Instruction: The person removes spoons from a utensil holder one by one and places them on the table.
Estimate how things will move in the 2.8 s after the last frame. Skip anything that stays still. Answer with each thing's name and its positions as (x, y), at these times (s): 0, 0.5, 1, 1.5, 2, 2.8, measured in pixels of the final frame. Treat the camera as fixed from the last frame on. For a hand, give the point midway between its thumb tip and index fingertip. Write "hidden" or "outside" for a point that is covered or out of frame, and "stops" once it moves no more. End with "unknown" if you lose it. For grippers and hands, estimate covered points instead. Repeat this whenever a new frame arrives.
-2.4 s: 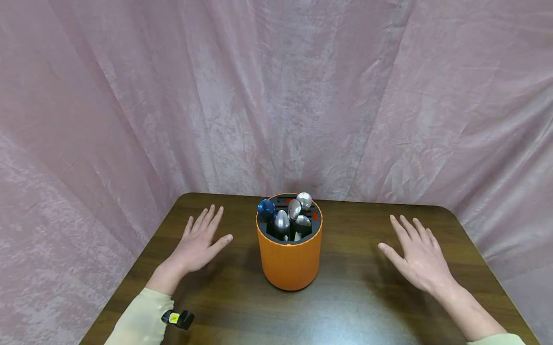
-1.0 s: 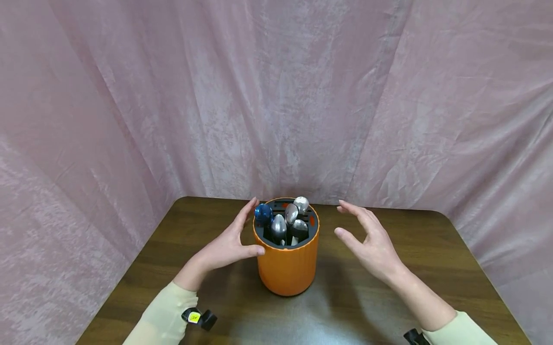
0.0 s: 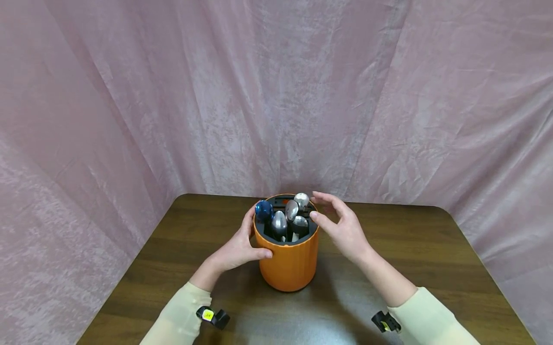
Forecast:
right hand: (309, 204) (303, 200) (300, 202) (298, 202) (301, 195) (311, 177)

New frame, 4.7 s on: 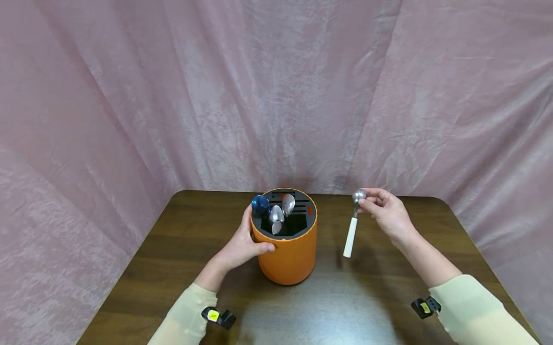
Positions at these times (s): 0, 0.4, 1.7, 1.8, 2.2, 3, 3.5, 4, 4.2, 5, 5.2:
small spoon with flat white handle: (353, 220) (353, 240) (347, 265) stops
right hand: (356, 196) (352, 213) (342, 240) (343, 240) (343, 243) (344, 242) (349, 233) (350, 220) (352, 213) (337, 202) (334, 201)

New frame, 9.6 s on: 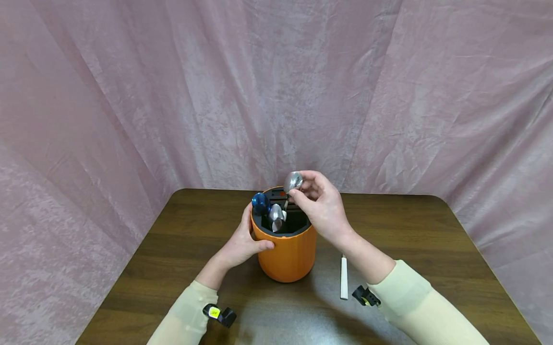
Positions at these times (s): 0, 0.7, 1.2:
spoon with white bunny handle: (288, 199) (294, 193) (307, 180)
right hand: (289, 185) (302, 169) (320, 154)

